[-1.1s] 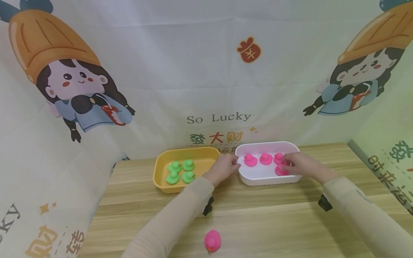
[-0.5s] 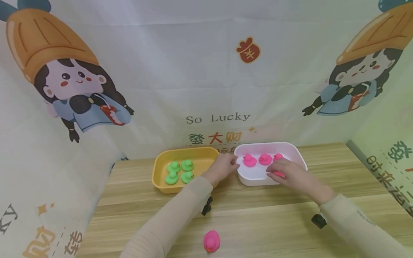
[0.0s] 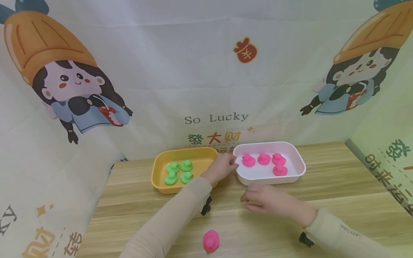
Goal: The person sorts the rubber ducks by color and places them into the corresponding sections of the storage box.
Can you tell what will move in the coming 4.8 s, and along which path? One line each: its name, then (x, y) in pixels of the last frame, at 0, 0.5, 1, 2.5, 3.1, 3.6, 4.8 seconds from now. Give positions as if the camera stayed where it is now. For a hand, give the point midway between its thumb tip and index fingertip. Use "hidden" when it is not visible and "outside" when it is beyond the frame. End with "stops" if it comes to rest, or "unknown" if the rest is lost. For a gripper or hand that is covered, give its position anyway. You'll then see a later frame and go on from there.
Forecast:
pink rubber duck: (211, 241) (211, 241) (211, 243) (258, 185) (264, 166) (262, 170) (262, 171)
right hand: (236, 200) (213, 229) (206, 237) (249, 182) (253, 163) stops

